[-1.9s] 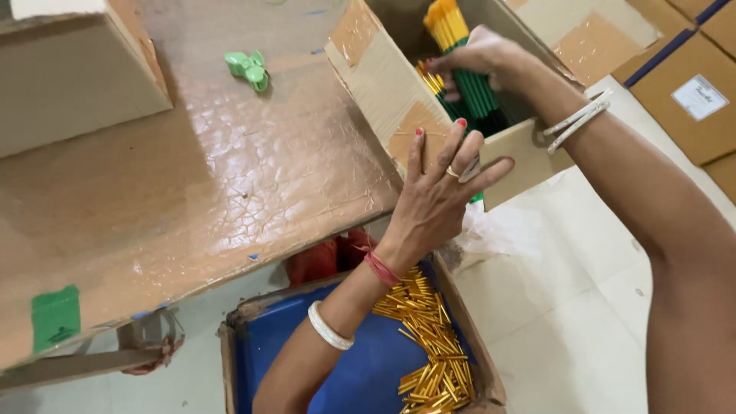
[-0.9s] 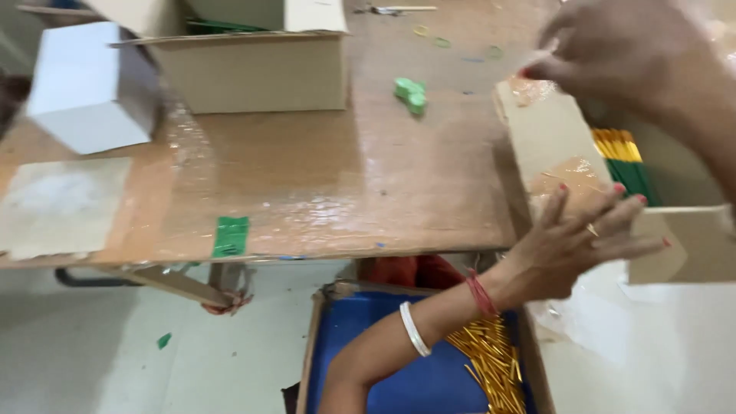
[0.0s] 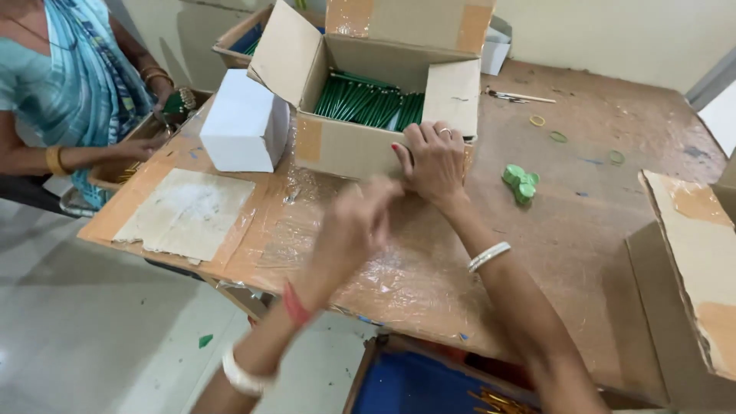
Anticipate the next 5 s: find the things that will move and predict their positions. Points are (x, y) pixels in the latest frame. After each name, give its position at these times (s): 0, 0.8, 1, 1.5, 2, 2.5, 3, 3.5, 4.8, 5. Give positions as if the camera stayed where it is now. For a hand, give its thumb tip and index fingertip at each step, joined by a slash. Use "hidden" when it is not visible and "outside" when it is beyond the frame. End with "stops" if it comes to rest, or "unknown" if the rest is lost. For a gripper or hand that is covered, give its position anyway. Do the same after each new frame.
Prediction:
bundle of green brush handles: hidden (348, 102) (349, 101) (351, 98) (353, 96) (351, 83) (389, 45) (490, 280) outside outside
left hand: (380, 211)/(397, 188) (374, 123)/(340, 100) (371, 128)/(351, 118) (368, 112)/(345, 104) (349, 99)/(346, 92) (348, 72)/(345, 77) (410, 55)/(387, 53) (486, 292)/(483, 251) outside outside
right hand: (394, 147)/(411, 142) (386, 147)/(402, 138) (388, 148)/(404, 138) (389, 148)/(406, 138) (389, 150)/(405, 140) (387, 149)/(403, 140) (400, 141)/(416, 128) (461, 299)/(464, 265) outside outside

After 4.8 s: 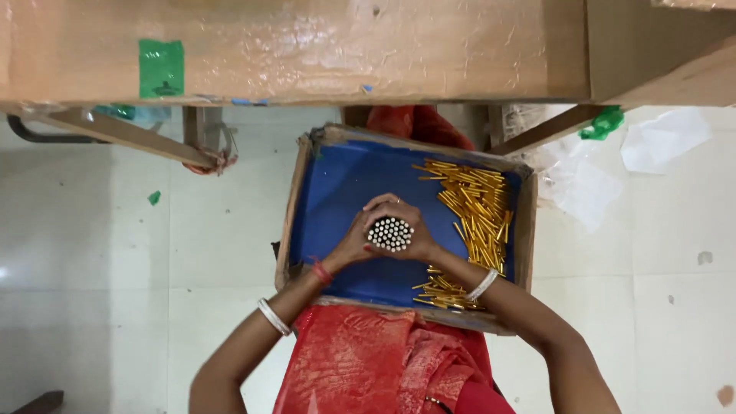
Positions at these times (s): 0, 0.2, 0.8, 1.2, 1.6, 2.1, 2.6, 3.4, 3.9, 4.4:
bundle of green brush handles: (391, 233) (392, 232) (389, 220) outside outside outside outside outside outside outside
left hand: (390, 246)/(386, 211) (391, 242)/(386, 205) (383, 207)/(385, 190) outside outside (363, 32)/outside (379, 19)/outside outside outside outside
right hand: (365, 245)/(367, 226) (366, 243)/(369, 223) (427, 249)/(393, 159) (332, 25)/outside (304, 24)/outside outside outside outside outside outside

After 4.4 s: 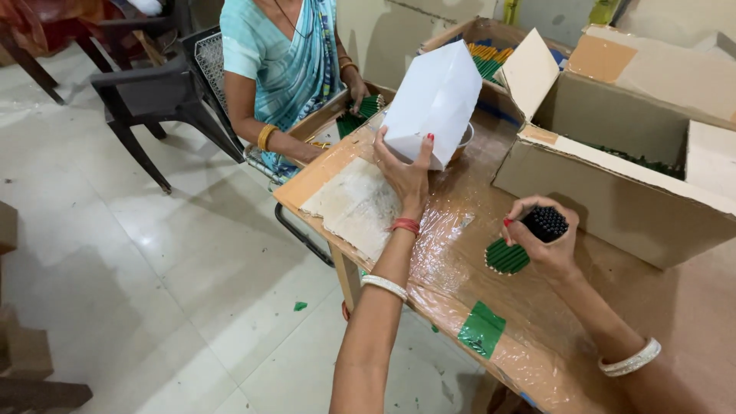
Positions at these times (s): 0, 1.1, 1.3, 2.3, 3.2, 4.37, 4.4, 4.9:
bundle of green brush handles: (527, 238) (518, 227) (523, 227) (513, 220) (466, 98) (478, 50) (480, 45) (386, 91)
white box: (431, 103) (455, 126) (455, 126) (455, 126) (387, 82) (396, 89) (397, 93) (452, 121)
left hand: (432, 138)/(383, 127) (452, 176)/(403, 140) (390, 329)/(388, 312) (451, 215)/(428, 179) (371, 130)/(362, 133) (399, 113)/(361, 127) (403, 113)/(363, 127) (510, 160)/(507, 125)
right hand: (508, 223)/(512, 217) (501, 210)/(504, 206) (504, 212)/(507, 206) (491, 207)/(494, 204) (452, 74)/(458, 68) (479, 17)/(484, 11) (483, 10)/(489, 1) (371, 49)/(377, 46)

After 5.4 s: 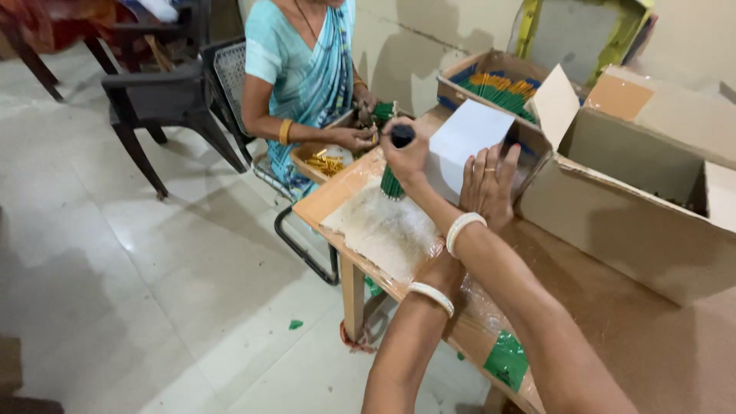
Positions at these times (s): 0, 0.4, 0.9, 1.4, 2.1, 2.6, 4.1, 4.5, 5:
bundle of green brush handles: (398, 161) (408, 216) outside outside outside outside outside outside outside
white box: (469, 147) (459, 145) (470, 183) hidden hidden hidden hidden hidden hidden
left hand: (501, 178)/(510, 142) (494, 180)/(504, 150) outside outside outside outside outside outside outside
right hand: (380, 136)/(382, 137) (390, 190)/(394, 185) outside outside outside outside outside outside outside

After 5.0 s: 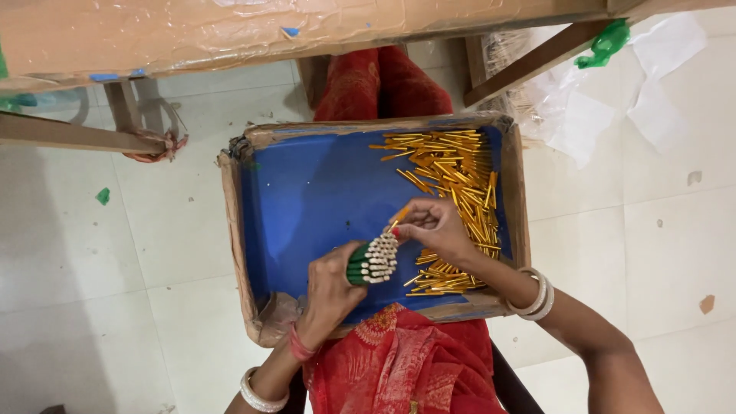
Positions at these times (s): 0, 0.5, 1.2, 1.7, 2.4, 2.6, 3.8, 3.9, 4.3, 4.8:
bundle of green brush handles: (366, 265) (345, 256) (356, 264) (346, 250) (347, 258) (347, 255) (349, 253) (350, 253) (340, 245) (314, 239)
gold-tipped paintbrush: (393, 223) (410, 241) (410, 241) (410, 241) (410, 241) (410, 241) (410, 241) (410, 241) (410, 241) (366, 216)
gold-tipped paintbrush: hidden (401, 192) (409, 209) (376, 232) (347, 210) (347, 210) (347, 210) (347, 210) (347, 210) (351, 219)
gold-tipped paintbrush: hidden hidden hidden hidden (387, 169) (397, 197) (387, 220) (386, 220) (380, 210) (253, 210)
left hand: (363, 275)/(366, 247) (371, 265)/(367, 252) (378, 278)/(378, 252) (350, 256)/(344, 233) (368, 264)/(366, 239) (370, 263)/(370, 245) (374, 264)/(368, 244) (373, 264)/(368, 247) (349, 250)/(342, 228) (351, 237)/(338, 232)
right hand: (398, 227)/(395, 221) (405, 195)/(405, 186) (412, 205)/(405, 210) (390, 217)/(382, 207) (399, 178)/(395, 164) (401, 196)/(395, 192) (398, 208)/(393, 202) (397, 207)/(394, 201) (395, 202)/(388, 191) (367, 234)/(367, 207)

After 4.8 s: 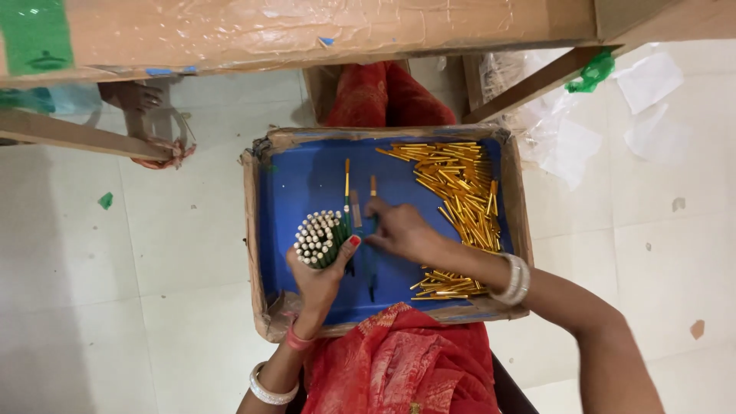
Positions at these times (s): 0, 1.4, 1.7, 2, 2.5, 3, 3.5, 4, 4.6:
bundle of green brush handles: (321, 241) (366, 266) (369, 266) (352, 253) (358, 257) (350, 258) (344, 256) (355, 260) (358, 262)
gold-tipped paintbrush: (373, 219) (274, 226) stops
gold-tipped paintbrush: (358, 221) (270, 226) stops
gold-tipped paintbrush: hidden hidden (417, 190) (430, 201) (409, 223) (381, 213) (405, 203) stops
left hand: (356, 240)/(343, 236) (391, 280)/(386, 265) (393, 280)/(387, 263) (375, 265)/(376, 255) (383, 270)/(383, 260) (351, 261)/(348, 241) (372, 265)/(367, 252) (379, 273)/(378, 260) (382, 275)/(382, 262)
right hand: (370, 239)/(371, 213) (411, 195)/(409, 187) (414, 196)/(414, 187) (427, 207)/(421, 205) (419, 211)/(409, 215) (401, 211)/(398, 200) (435, 192)/(439, 184) (437, 201)/(431, 199) (434, 201)/(429, 193)

